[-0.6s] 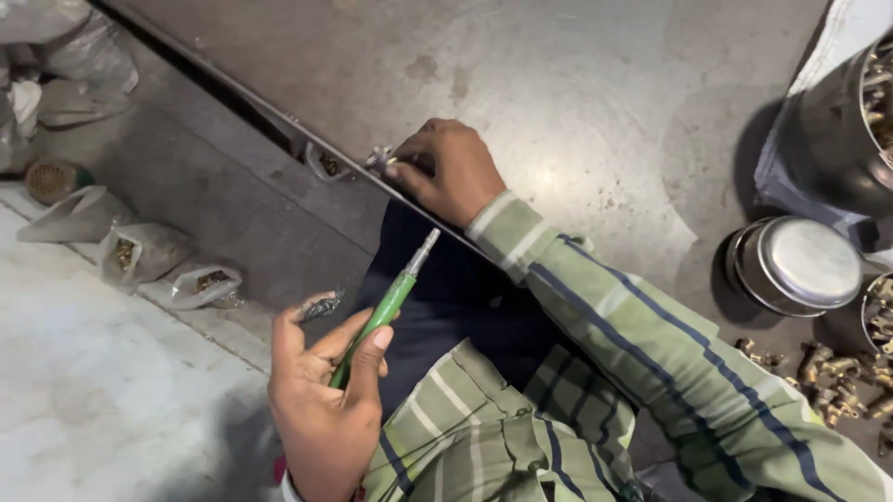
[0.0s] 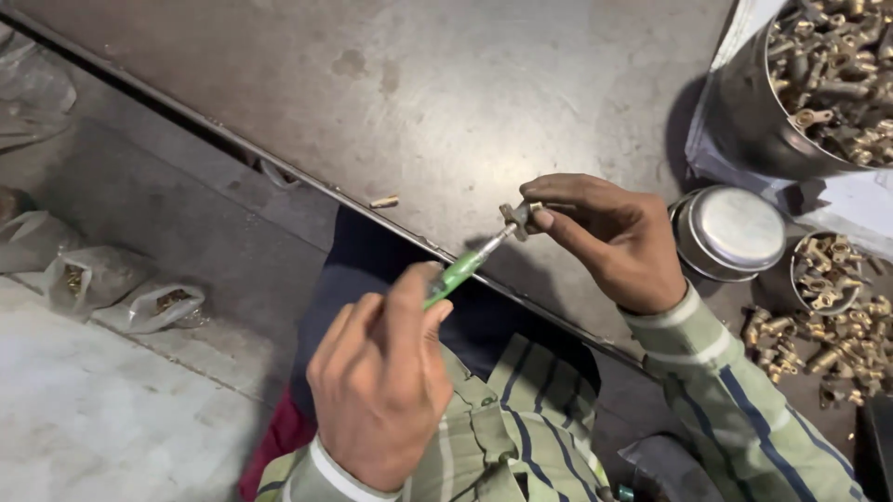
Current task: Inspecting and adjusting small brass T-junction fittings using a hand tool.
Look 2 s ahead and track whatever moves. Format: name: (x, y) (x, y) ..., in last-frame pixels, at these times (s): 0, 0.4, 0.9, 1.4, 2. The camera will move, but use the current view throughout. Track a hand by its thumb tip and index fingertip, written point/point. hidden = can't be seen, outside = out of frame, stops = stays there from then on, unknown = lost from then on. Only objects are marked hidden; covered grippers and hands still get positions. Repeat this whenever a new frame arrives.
green-handled hand tool: (446, 282) (445, 305) (411, 312) (488, 322) (653, 379)
small brass T-junction fitting: (520, 218) (514, 252) (467, 264) (608, 244) hidden
left hand: (432, 305)/(422, 262) (428, 325)/(431, 274) (414, 315)/(393, 286) (477, 310)/(462, 268) (520, 334)/(532, 266)
right hand: (541, 219)/(527, 192) (530, 250)/(524, 226) (572, 233)/(555, 213) (626, 217)/(595, 199) (606, 320)/(580, 279)

